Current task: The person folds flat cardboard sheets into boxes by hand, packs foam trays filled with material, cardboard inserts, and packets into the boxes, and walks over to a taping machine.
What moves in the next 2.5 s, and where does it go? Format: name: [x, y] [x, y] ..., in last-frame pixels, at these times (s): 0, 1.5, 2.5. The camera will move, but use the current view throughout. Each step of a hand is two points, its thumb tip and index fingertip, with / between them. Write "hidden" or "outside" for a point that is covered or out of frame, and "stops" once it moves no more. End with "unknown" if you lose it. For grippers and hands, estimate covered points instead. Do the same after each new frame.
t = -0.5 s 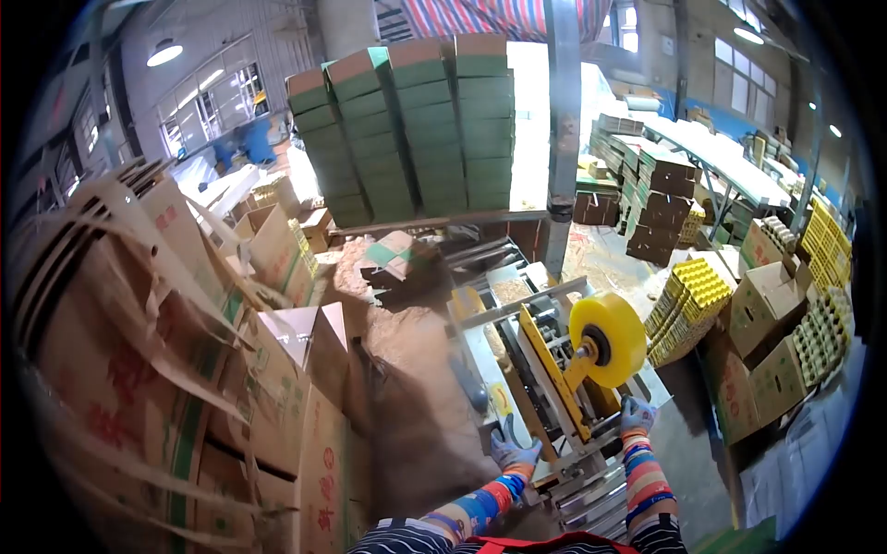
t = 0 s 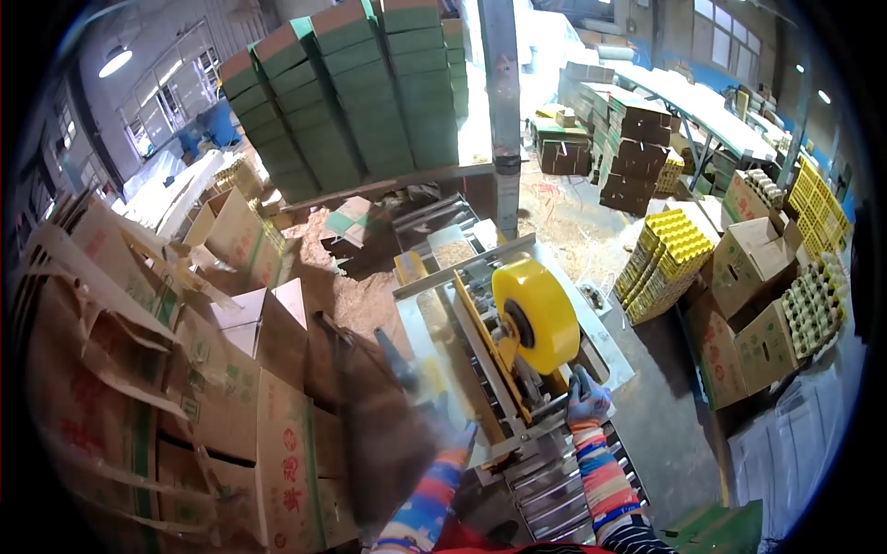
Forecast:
left hand: [477, 425]/[442, 395] [471, 417]/[439, 387] outside

